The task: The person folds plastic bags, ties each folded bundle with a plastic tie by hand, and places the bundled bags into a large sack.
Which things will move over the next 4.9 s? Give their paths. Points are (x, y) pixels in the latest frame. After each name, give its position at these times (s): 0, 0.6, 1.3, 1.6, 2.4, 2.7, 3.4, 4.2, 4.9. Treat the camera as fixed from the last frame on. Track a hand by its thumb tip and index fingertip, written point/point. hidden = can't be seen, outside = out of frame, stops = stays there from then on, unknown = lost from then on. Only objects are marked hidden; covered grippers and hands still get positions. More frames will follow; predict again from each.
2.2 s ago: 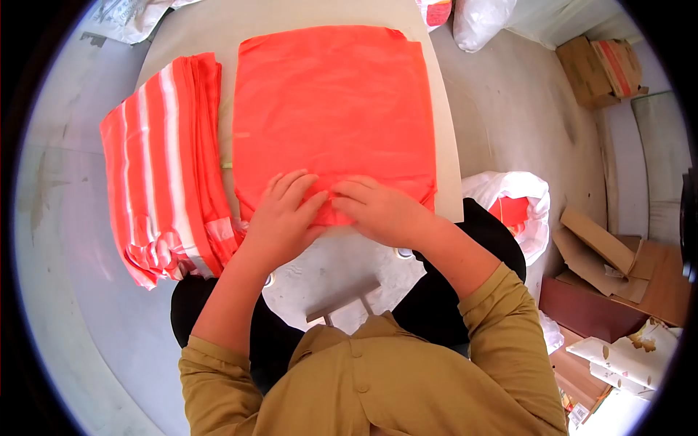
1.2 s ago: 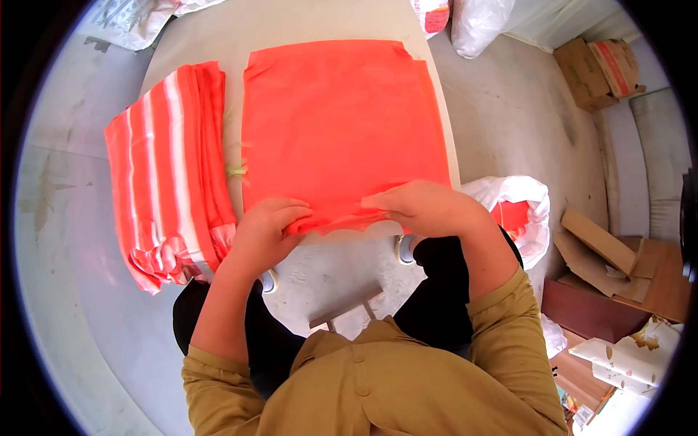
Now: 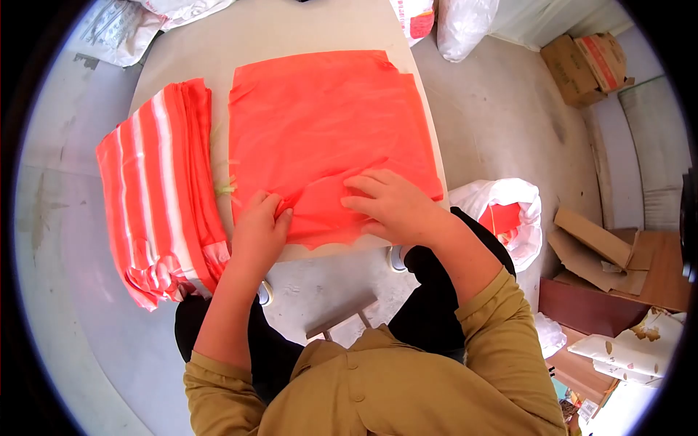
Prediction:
left hand: (288, 208)/(279, 207) (301, 225)/(305, 198) (277, 224)/(297, 194) (277, 241)/(293, 214) (241, 171)/(242, 164) (245, 178)/(240, 161) (231, 187)/(236, 173) (248, 210)/(247, 198) (248, 205)/(244, 202)
right hand: (368, 225)/(348, 203) (373, 218)/(352, 184) (388, 201)/(357, 181) (421, 203)/(399, 189) (417, 139)/(421, 120) (441, 132)/(433, 124) (437, 154)/(433, 136) stops

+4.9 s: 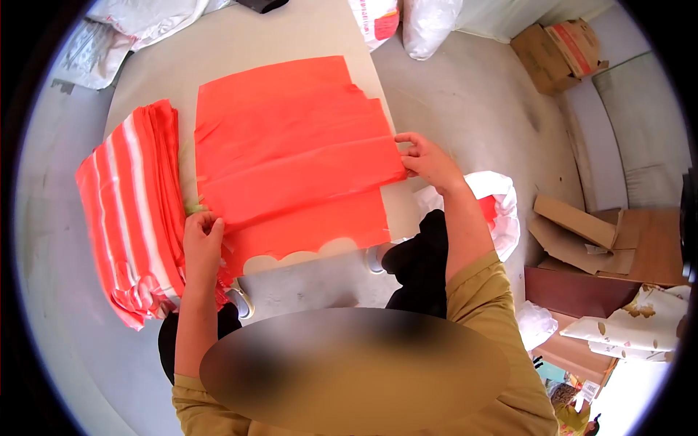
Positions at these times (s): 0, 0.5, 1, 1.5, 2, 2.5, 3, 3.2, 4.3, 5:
left hand: (217, 220)/(214, 218) (216, 220)/(213, 222) (222, 223)/(216, 228) (219, 220)/(218, 223) (222, 221)/(216, 210) (227, 218)/(213, 195) (228, 219)/(215, 195) (229, 218)/(215, 196) (228, 203)/(221, 182) (230, 225)/(233, 192)
right hand: (401, 155)/(394, 140) (398, 159)/(390, 140) (396, 161)/(391, 135) (404, 156)/(401, 131) (404, 156)/(402, 135) (393, 151)/(398, 127) (351, 161)/(356, 155) (345, 151)/(349, 145) (327, 194)/(317, 150) (394, 184)/(374, 162)

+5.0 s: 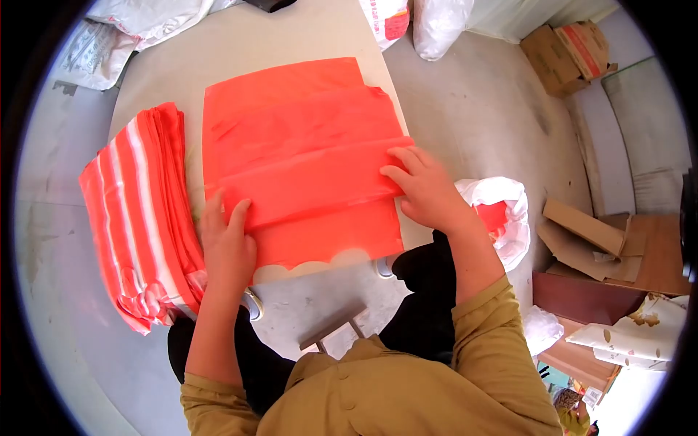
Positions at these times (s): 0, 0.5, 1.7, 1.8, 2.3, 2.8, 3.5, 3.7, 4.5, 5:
stack of red plastic bags: (309, 163) (305, 154) (318, 172) (318, 171) (321, 175) (311, 183) (310, 185) (312, 185) (299, 189) (293, 193)
left hand: (240, 234)/(242, 200) (241, 223)/(245, 199) (224, 194)/(215, 171) (224, 194)/(214, 170) (226, 196)/(220, 175) (231, 201)/(214, 180) (232, 209)/(225, 189) (237, 206)/(226, 182) (210, 220)/(212, 208) (191, 214)/(190, 212)
right hand: (409, 193)/(389, 170) (404, 178)/(386, 166) (413, 131)/(409, 117) (420, 131)/(413, 119) (411, 136)/(404, 125) (343, 187)/(329, 162) (306, 197)/(289, 169) (298, 196)/(285, 165) (295, 200)/(285, 173) (271, 235)/(259, 212)

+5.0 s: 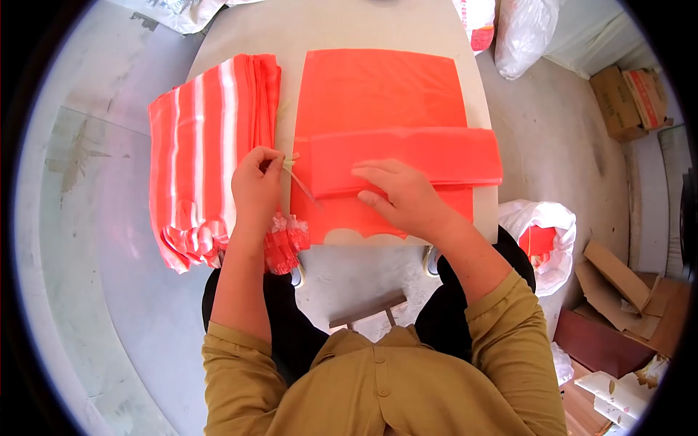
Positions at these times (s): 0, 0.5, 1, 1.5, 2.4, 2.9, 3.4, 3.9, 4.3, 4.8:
stack of red plastic bags: (406, 159) (403, 158) (408, 158) (421, 160) (425, 161) (432, 171) (406, 177) (413, 182) (415, 182) (412, 177)
yellow-green plastic tie: (290, 163) (320, 204) (464, 120) (460, 140) (567, 172) (522, 171) (473, 171) (369, 176) (354, 161) (346, 165)
left hand: (280, 159)/(279, 158) (371, 226)/(379, 218) (357, 180)/(352, 169) (398, 184)/(400, 155) (387, 169)/(396, 152) (389, 203)/(410, 166) (360, 187)/(368, 176) (378, 180)/(371, 177) (395, 187)/(373, 158) (378, 178)/(368, 164)
right hand: (365, 196)/(357, 172) (347, 218)/(326, 201) (540, 117)/(524, 107) (445, 152)/(443, 148) (595, 156)/(591, 150) (425, 167)/(419, 152) (414, 190)/(415, 173) (432, 175)/(432, 174) (450, 174)/(445, 170) (445, 160)/(460, 123)

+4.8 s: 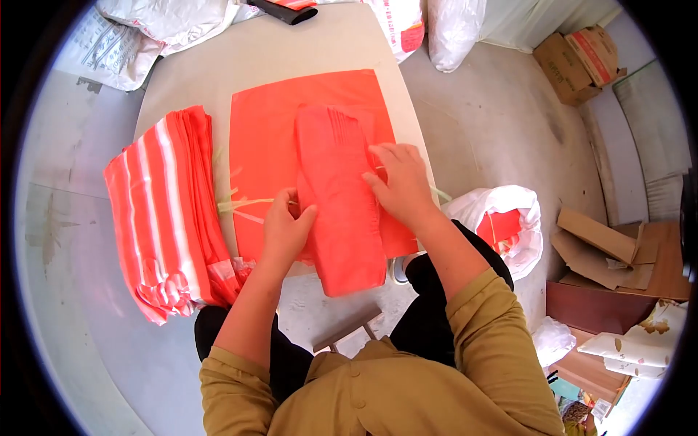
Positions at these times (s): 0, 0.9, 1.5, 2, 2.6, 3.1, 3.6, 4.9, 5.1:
yellow-green plastic tie: (270, 201) (270, 201) (270, 201) (265, 214) (391, 160) stops
left hand: (311, 207)/(300, 195) (300, 207)/(297, 212) (300, 218)/(302, 221) (280, 213)/(271, 202) (316, 197)/(297, 180) (311, 192)/(309, 175) (313, 192)/(313, 171) (271, 201)/(263, 201) (261, 197)/(259, 204)
right hand: (370, 175)/(378, 136) (351, 181)/(362, 136) (343, 187)/(357, 142) (342, 184)/(360, 137) (348, 190)/(361, 144) (341, 184)/(358, 143) (340, 185)/(330, 161) (348, 162)/(332, 157) (346, 163)/(333, 156)

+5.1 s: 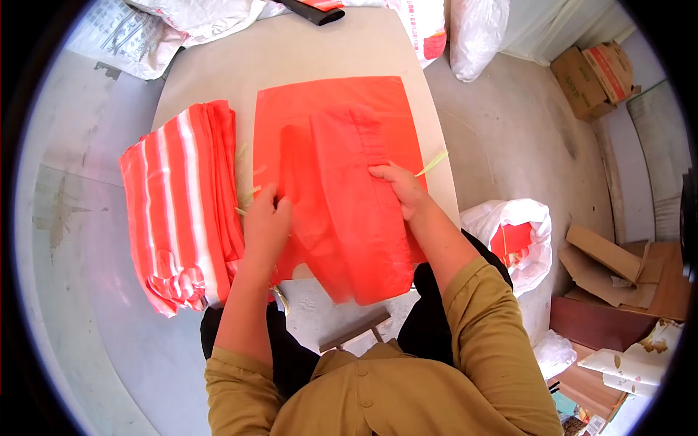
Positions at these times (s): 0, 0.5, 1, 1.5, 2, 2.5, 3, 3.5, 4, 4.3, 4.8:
yellow-green plastic tie: (423, 171) (423, 171) (387, 186) (375, 201) (332, 215) (343, 211) (343, 198) (331, 206) (344, 206) (358, 190) (373, 197)
left hand: (286, 197)/(283, 203) (323, 191)/(328, 192) (347, 209)/(335, 183) (353, 219)/(342, 195) (333, 192)/(336, 181) (337, 142)/(328, 119) (299, 227)/(293, 220) (317, 213)/(319, 210) (353, 207)/(348, 187) (341, 203)/(334, 202) (352, 201)/(347, 201)
right hand: (372, 169)/(359, 161) (366, 167)/(362, 145) (393, 185)/(396, 182) (373, 197)/(367, 197) (341, 218)/(346, 219) (343, 219)/(344, 220) (338, 202)/(339, 206) (336, 208)/(333, 207) (341, 207)/(339, 214) (350, 190)/(350, 193) (366, 196)/(363, 195)

